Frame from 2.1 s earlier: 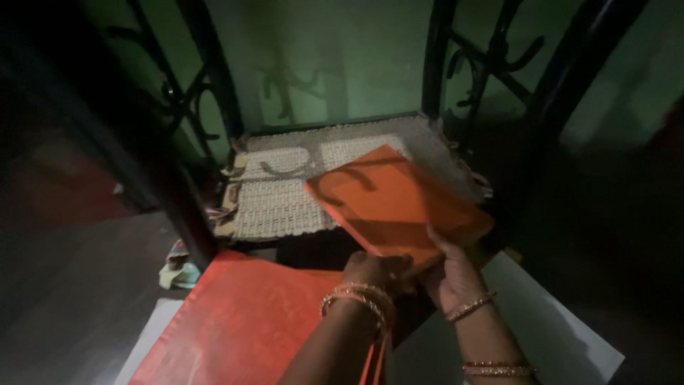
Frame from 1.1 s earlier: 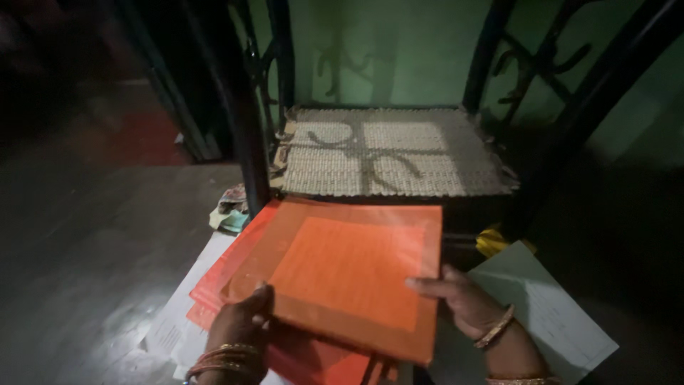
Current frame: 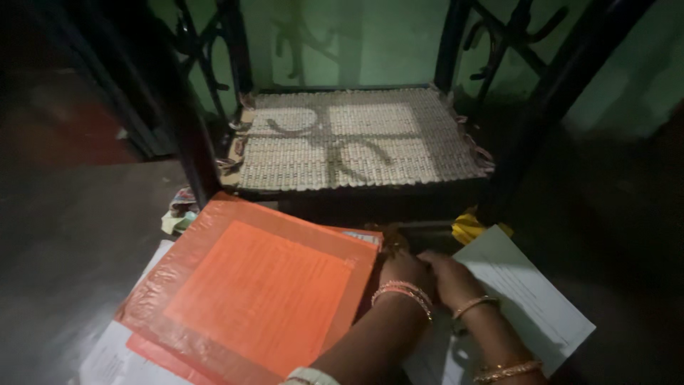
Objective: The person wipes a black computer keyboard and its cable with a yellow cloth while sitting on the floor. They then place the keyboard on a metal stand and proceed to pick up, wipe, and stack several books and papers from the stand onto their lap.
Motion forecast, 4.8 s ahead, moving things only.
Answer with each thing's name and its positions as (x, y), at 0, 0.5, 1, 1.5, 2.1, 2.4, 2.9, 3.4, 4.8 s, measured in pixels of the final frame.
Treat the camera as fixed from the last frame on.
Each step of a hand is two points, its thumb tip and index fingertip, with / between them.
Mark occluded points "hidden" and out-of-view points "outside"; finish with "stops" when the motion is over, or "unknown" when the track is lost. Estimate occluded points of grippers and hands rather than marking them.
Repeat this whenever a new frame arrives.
orange covered book: (256, 291) (256, 291) (256, 291) (256, 291) (256, 291) (256, 291) (256, 291) (256, 291) (261, 321)
mustard yellow wiping cloth: (393, 240) (391, 240) (465, 217) (327, 251) (295, 240) (295, 240) (295, 240) (290, 260) (305, 222)
white printed paper sheet: (502, 310) (502, 309) (603, 377) (603, 377) (595, 363) (565, 352) (516, 318) (467, 322) (467, 322)
left hand: (417, 293)/(410, 267) (419, 280)/(412, 265) (470, 248)/(452, 224) (284, 331)/(308, 264) (429, 330)/(434, 295) (434, 322)/(435, 298) (432, 315)/(433, 297) (381, 274)/(395, 244) (196, 319)/(186, 255)
right hand: (429, 261)/(415, 261) (434, 285)/(419, 265) (475, 217)/(460, 207) (312, 287)/(322, 252) (471, 302)/(501, 279) (534, 336)/(592, 318) (484, 322)/(518, 287) (459, 283)/(468, 257) (263, 274)/(271, 230)

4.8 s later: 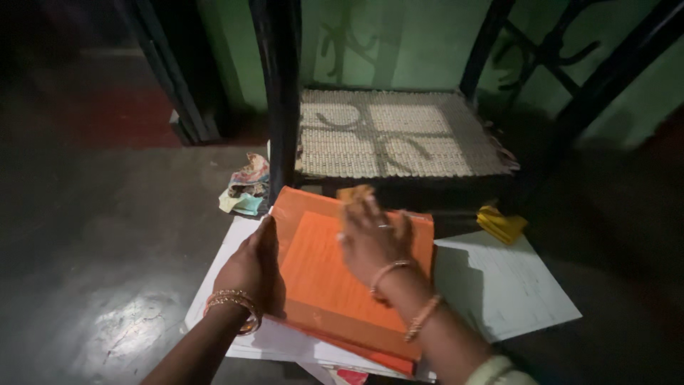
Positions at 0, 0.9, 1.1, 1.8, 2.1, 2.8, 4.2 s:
mustard yellow wiping cloth: (356, 199) (266, 231) (278, 257) (401, 215) (404, 235) (336, 267) (405, 224)
left hand: (276, 274)/(266, 220) (248, 264)/(247, 225) (244, 259)/(248, 225) (325, 266)/(320, 227) (325, 266)/(321, 227) (306, 257)/(303, 226) (264, 264)/(265, 231)
right hand: (343, 235)/(345, 201) (257, 281)/(248, 241) (277, 319)/(275, 280) (361, 265)/(387, 222) (364, 274)/(390, 232) (341, 272)/(341, 268) (398, 243)/(400, 207)

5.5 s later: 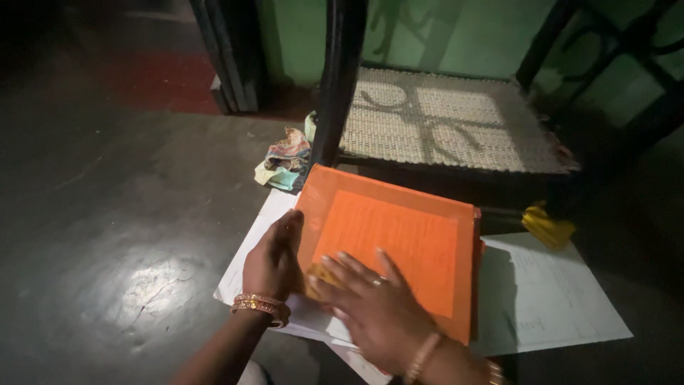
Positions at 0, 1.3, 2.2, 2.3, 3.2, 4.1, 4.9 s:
orange covered book: (385, 251) (379, 258) (385, 261) (383, 260) (381, 258) (387, 254) (389, 232)
mustard yellow wiping cloth: (322, 279) (360, 257) (413, 239) (438, 222) (470, 239) (485, 249) (481, 266)
left hand: (289, 232)/(295, 215) (337, 257)/(334, 220) (351, 320)/(354, 253) (351, 319)/(354, 253) (342, 314)/(346, 252) (295, 281)/(318, 257) (305, 244)/(312, 220)
right hand: (340, 307)/(316, 274) (369, 288)/(358, 240) (419, 268)/(401, 231) (443, 246)/(430, 210) (478, 246)/(480, 222) (499, 252)/(490, 235) (456, 294)/(454, 241)

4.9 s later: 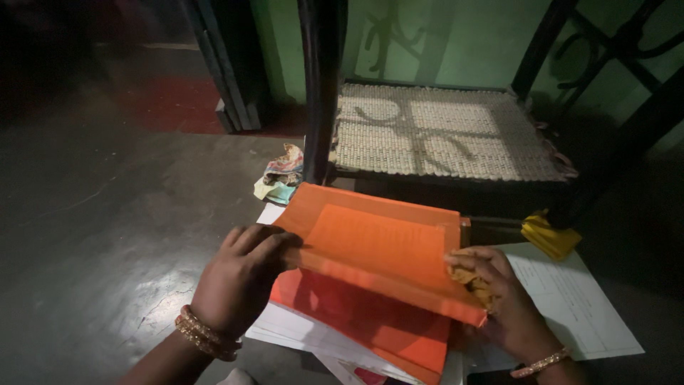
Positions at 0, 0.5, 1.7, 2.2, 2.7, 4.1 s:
orange covered book: (374, 248) (366, 230) (366, 264) (366, 276) (364, 274) (380, 272)
mustard yellow wiping cloth: (470, 281) (462, 318) (477, 310) (485, 291) (416, 226) (319, 199)
left hand: (288, 261)/(295, 237) (273, 243)/(250, 196) (300, 207)/(287, 218) (319, 254)/(301, 209) (345, 293)/(333, 243) (278, 267)/(276, 242)
right hand: (446, 310)/(443, 255) (440, 281)/(460, 252) (448, 229)/(456, 239) (469, 226)/(470, 227) (396, 239)/(412, 209) (315, 227)/(311, 196)

